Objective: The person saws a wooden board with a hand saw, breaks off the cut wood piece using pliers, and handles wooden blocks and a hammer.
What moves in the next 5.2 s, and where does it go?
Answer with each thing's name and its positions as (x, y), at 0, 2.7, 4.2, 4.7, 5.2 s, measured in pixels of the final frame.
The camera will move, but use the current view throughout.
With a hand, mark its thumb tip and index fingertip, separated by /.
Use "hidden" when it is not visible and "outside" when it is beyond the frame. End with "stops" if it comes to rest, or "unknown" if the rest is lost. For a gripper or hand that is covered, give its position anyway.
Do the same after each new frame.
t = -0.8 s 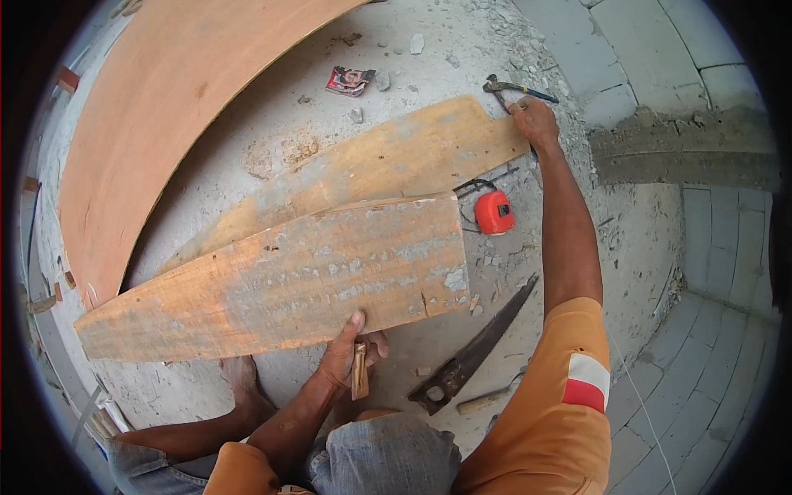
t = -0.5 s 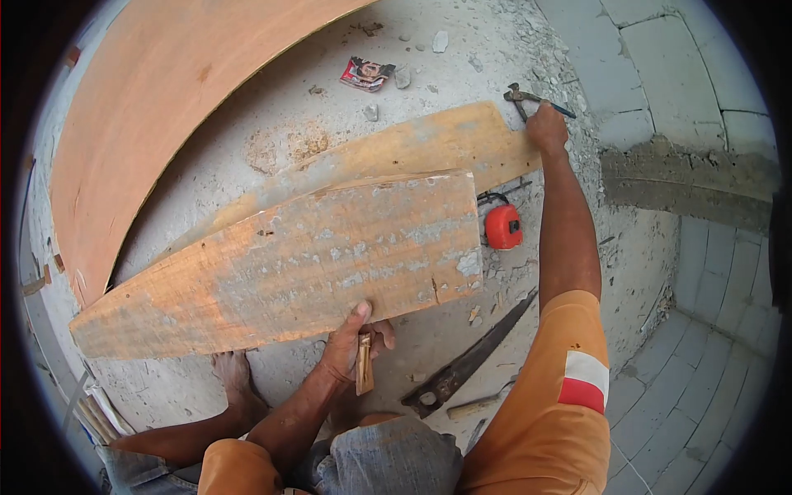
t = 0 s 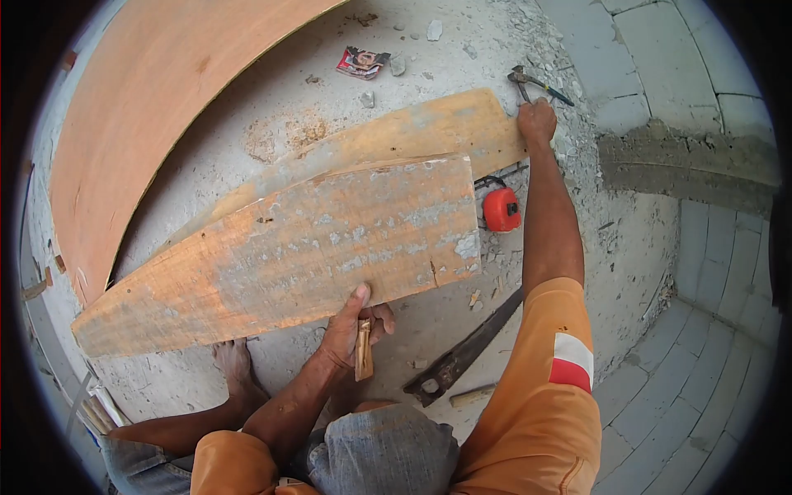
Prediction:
long cement-stained plywood board: (309, 255) (213, 354) (299, 327) (305, 341) (282, 327)
pliers with blue and yellow handles: (535, 84) (452, 325) (418, 298) stops
small rectangular plywood offcut: (455, 262) (445, 276) (454, 278) (450, 267) (451, 280)
left hand: (354, 279)/(388, 303) (359, 291)/(374, 314) (360, 286)/(367, 302) (362, 287)/(387, 293) (360, 278)/(365, 291)
right hand: (525, 103)/(533, 105) (461, 360)/(466, 356) (470, 300)/(467, 275) (461, 269)/(447, 238) (442, 285)/(448, 277)

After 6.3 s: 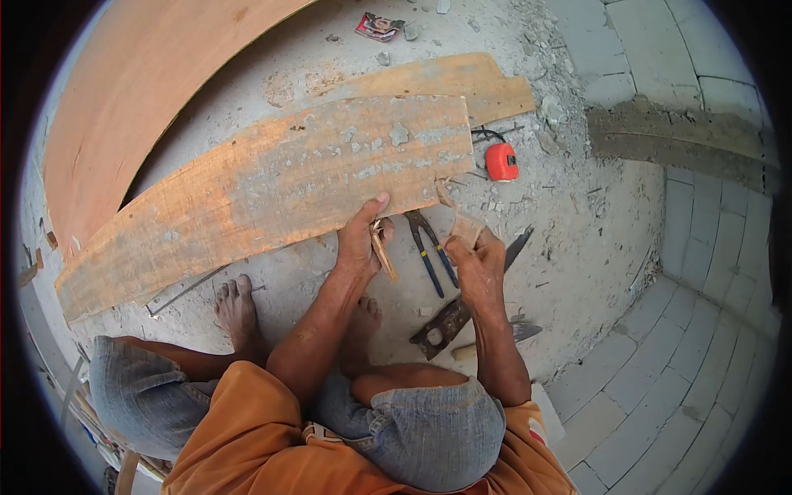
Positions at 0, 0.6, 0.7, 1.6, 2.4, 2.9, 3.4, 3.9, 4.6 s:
bunch of small plywood pieces: (382, 251) (417, 312) (426, 308) hidden hidden hidden hidden hidden hidden
small rectangular plywood offcut: (465, 231) (490, 261) (482, 255) hidden hidden hidden hidden hidden hidden
left hand: (375, 183)/(382, 195) (481, 277)/(473, 262) (481, 270)/(474, 261) unknown
right hand: (449, 244)/(456, 237) (508, 260)/(502, 247) (499, 257)/(492, 245) (367, 442)/(370, 408) unknown

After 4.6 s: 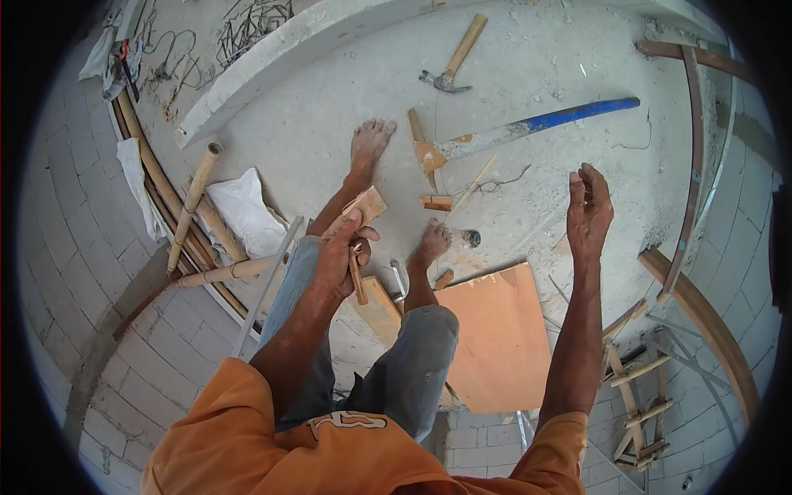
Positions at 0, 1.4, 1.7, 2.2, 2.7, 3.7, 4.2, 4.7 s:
bunch of small plywood pieces: (358, 277) (305, 185) (310, 187) (312, 186) (316, 186) (189, 244) hidden hidden
small rectangular plywood offcut: (365, 207) (326, 129) (328, 129) (330, 129) (338, 128) (321, 159) outside outside
claw hammer with wooden handle: (453, 67) (454, 54) (455, 24) (443, 41) (474, 22) (516, 250) outside outside
left hand: (353, 211)/(367, 212) (311, 135)/(328, 139) (315, 137)/(328, 142) (317, 137)/(333, 140) (325, 133)/(338, 136) (269, 140)/(336, 140) outside/(403, 494) outside
right hand: (572, 176)/(580, 166) (457, 74)/(446, 56) (433, 39)/(445, 25) (432, 48)/(446, 42) (455, 24)/(465, 25) (520, 272)/(510, 251) outside outside

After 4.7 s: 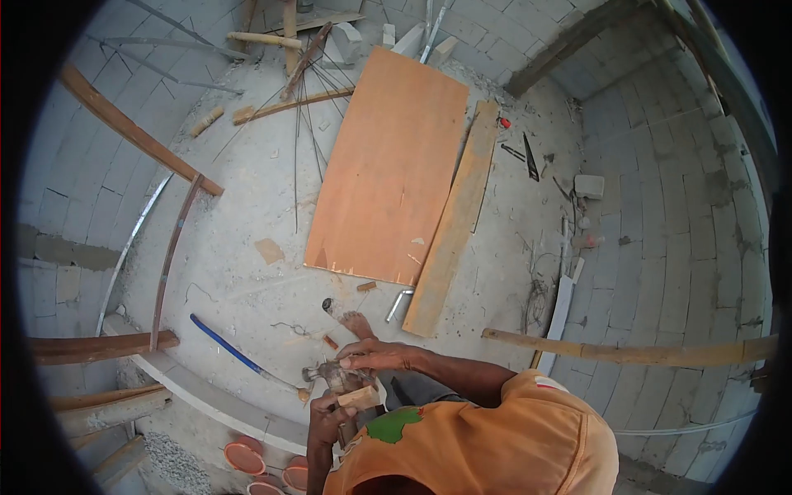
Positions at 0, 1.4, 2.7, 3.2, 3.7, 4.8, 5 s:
small rectangular plywood offcut: (359, 398) (298, 421) (221, 178) (213, 84) (233, 105) (240, 96) (237, 90)
claw hammer with wooden handle: (334, 374) (314, 455) (226, 207) (206, 89) (229, 105) (237, 96) (233, 94)
cement-stained wooden beam: (306, 62) (306, 62) (306, 62) (306, 62) (306, 62) (304, 43) (306, 32)
left hand: (354, 412)/(355, 399) (299, 436)/(300, 420) (215, 180)/(223, 182) (209, 83)/(213, 88) (229, 103)/(233, 107) (238, 94)/(241, 98) (233, 91)/(235, 93)
right hand: (344, 365)/(350, 373) (454, 397)/(455, 391) (408, 233)/(412, 237) (296, 100)/(305, 106) (291, 92)/(300, 90) (302, 38)/(300, 44) (306, 28)/(304, 36)

